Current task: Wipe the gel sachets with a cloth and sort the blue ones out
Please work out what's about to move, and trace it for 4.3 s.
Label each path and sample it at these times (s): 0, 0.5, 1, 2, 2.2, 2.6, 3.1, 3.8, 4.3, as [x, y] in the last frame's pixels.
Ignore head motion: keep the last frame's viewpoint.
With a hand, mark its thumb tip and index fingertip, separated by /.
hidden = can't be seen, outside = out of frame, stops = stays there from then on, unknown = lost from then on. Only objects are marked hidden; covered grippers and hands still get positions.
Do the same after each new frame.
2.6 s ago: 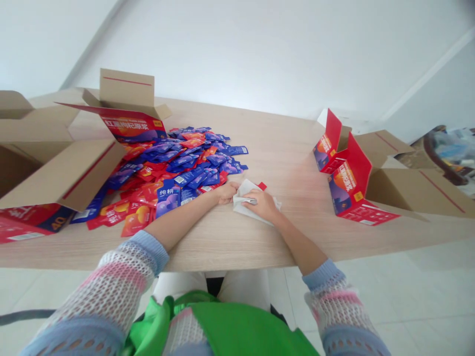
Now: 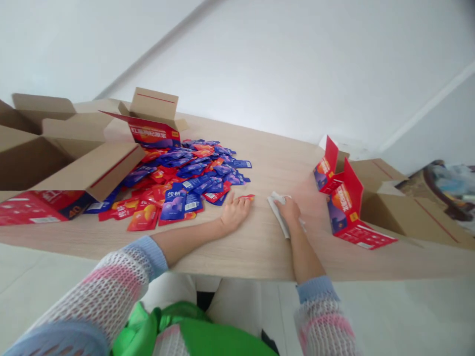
white cloth: [281, 214] [281, 216] [277, 211] [254, 223] [257, 225] [254, 228] [255, 232] [275, 229] [262, 215]
red gel sachet: [245, 199] [223, 196] [218, 194] stops
left hand: [247, 204]/[247, 204] [229, 208]/[230, 207] [232, 201]/[230, 202] unknown
right hand: [277, 201]/[283, 200] [276, 202]/[284, 201] [275, 195]/[280, 197] [249, 200]/[242, 193] [248, 201]/[243, 205] [255, 199]/[257, 205] [255, 203]/[266, 209] [289, 230]/[305, 223] unknown

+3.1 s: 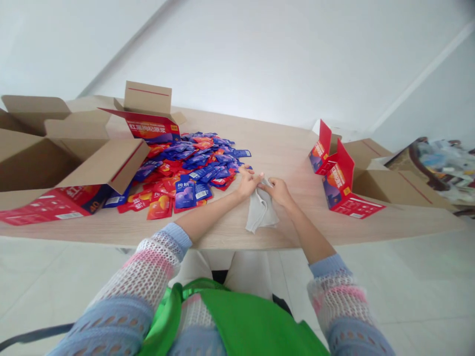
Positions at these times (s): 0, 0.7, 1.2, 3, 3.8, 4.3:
white cloth: [260, 211] [280, 206] [266, 196] [262, 201] [276, 201] [294, 205]
right hand: [259, 186]/[269, 190] [291, 204]/[304, 198] unknown

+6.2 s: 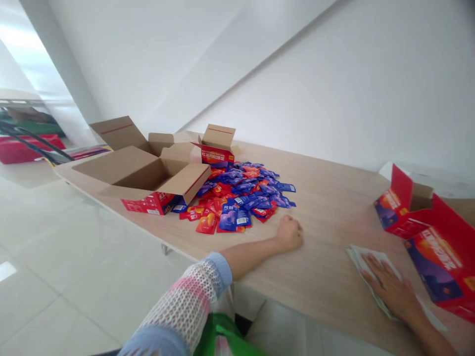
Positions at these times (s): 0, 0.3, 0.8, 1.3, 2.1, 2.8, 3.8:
white cloth: [382, 280] [390, 286] stops
blue gel sachet: [228, 218] [228, 218] [228, 218] [227, 216] [290, 222] [293, 225] [296, 224]
blue gel sachet: [243, 219] [243, 219] [243, 219] [243, 219] [243, 219] [244, 221] [301, 212]
left hand: [297, 237]/[300, 231] [255, 186]/[257, 185] [228, 204]/[217, 203] [228, 215]/[214, 212] [289, 227]/[279, 227] [248, 210]/[246, 203] [284, 209]/[279, 211]
right hand: [363, 278]/[363, 256] [385, 257]/[377, 247] [288, 215]/[287, 215] [300, 220]/[298, 221] [290, 217]/[284, 220] [292, 217]/[291, 218] [302, 212]/[295, 217]

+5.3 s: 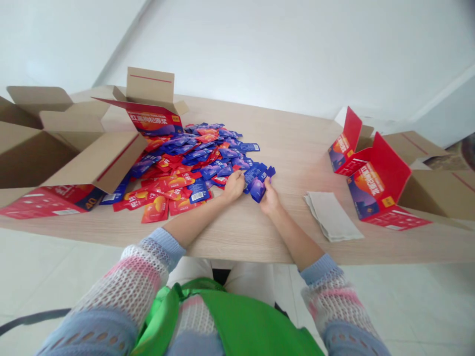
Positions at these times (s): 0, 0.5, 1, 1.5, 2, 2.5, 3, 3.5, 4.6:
blue gel sachet: [258, 187] [263, 184] [263, 182] [250, 188] [251, 181] [253, 180] [252, 182] [271, 182] [292, 166]
blue gel sachet: [262, 176] [266, 177] [262, 180] [250, 186] [252, 179] [252, 178] [246, 187] stops
blue gel sachet: [250, 178] [253, 187] [256, 188] [249, 190] [250, 183] [250, 185] [243, 196] stops
left hand: [242, 175]/[246, 177] [260, 182]/[252, 189] [251, 199]/[259, 182] [255, 202]/[255, 178] [251, 198]/[251, 175] [249, 196]/[252, 179] [248, 202]/[255, 186] unknown
right hand: [266, 174]/[259, 175] [266, 173]/[260, 176] [255, 182]/[270, 175] [244, 193]/[255, 181] [242, 193]/[253, 180] [247, 184]/[257, 177] [257, 186]/[257, 176] [280, 176]/[274, 180] [286, 167]/[288, 163]

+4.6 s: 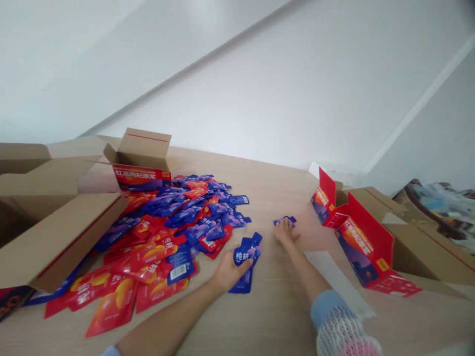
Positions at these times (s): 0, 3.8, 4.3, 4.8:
blue gel sachet: [285, 222] [274, 195] stops
blue gel sachet: [246, 255] [279, 195] stops
blue gel sachet: [243, 275] [255, 242] [257, 244] [252, 237]
left hand: [254, 261]/[253, 252] [254, 248]/[256, 240] [255, 250]/[257, 245] [252, 242]/[252, 234]
right hand: [279, 223]/[281, 218] [283, 194]/[283, 198] [285, 196]/[293, 201] [280, 207]/[279, 209]

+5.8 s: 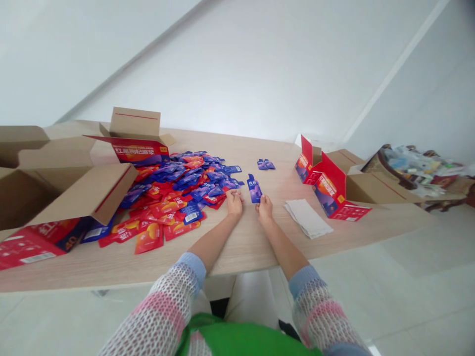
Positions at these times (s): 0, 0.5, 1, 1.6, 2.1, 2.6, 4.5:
blue gel sachet: [255, 189] [262, 173] [267, 163] stops
blue gel sachet: hidden hidden [214, 192] [214, 192] [214, 192] [209, 192] [270, 161]
left hand: [236, 194]/[235, 191] [245, 199]/[249, 198] [250, 208]/[254, 204] [251, 204]/[255, 205] [252, 205]/[253, 204] [225, 207]/[221, 192] [227, 205]/[227, 200]

